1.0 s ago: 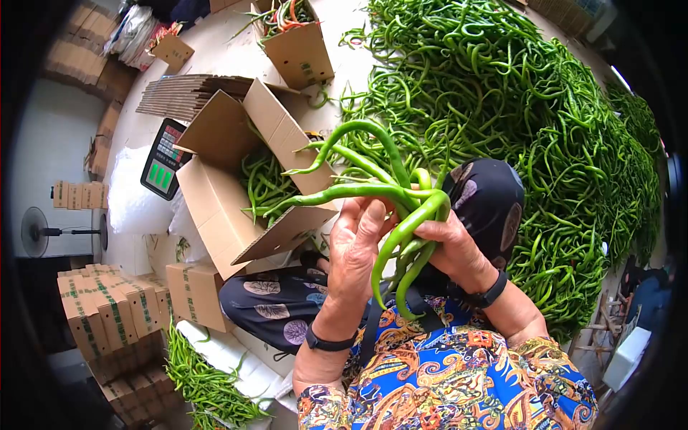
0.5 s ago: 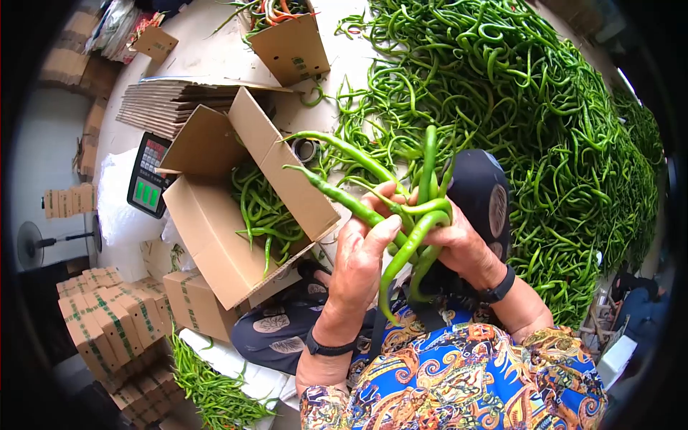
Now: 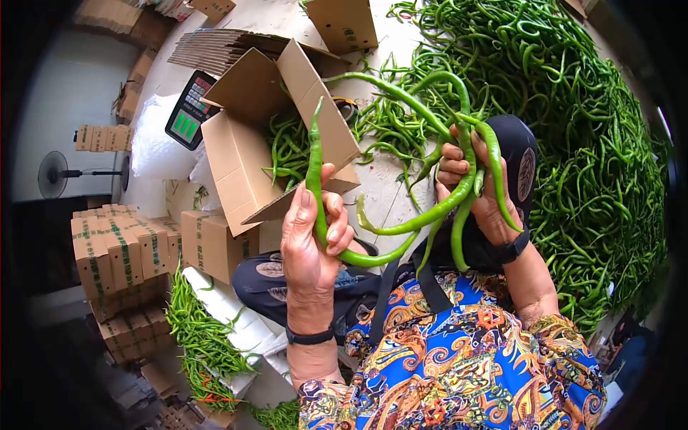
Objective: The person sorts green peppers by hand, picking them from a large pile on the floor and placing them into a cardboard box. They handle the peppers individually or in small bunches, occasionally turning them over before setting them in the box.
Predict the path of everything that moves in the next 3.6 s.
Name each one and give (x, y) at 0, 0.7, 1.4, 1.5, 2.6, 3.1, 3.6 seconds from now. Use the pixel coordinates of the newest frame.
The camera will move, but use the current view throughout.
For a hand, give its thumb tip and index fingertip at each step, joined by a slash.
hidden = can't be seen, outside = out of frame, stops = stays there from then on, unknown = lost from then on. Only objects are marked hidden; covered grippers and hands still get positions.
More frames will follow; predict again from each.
bunch of green peppers: (469, 156) (456, 148) (425, 175) (423, 185) (376, 232) (358, 245) (358, 248)
long curved green pepper: (324, 234) (220, 196) (273, 171) (273, 171) (273, 171) hidden hidden
curved green pepper: (439, 211) (438, 210) (325, 233) (250, 296) hidden hidden hidden
hooked green pepper: (457, 83) (445, 74) (408, 98) (402, 105) (290, 258) (245, 286) (243, 369)
left hand: (300, 193)/(324, 167) (195, 174)/(183, 162) (316, 295)/(308, 284) (257, 337)/(247, 327) (302, 273)/(300, 248) (258, 291)/(247, 270) (245, 384)/(233, 373)
right hand: (483, 136)/(455, 130) (466, 127)/(449, 127) (426, 171)/(406, 165) (425, 189)/(403, 179) (378, 259)/(371, 244) (381, 274)/(361, 258) (372, 274)/(361, 258)

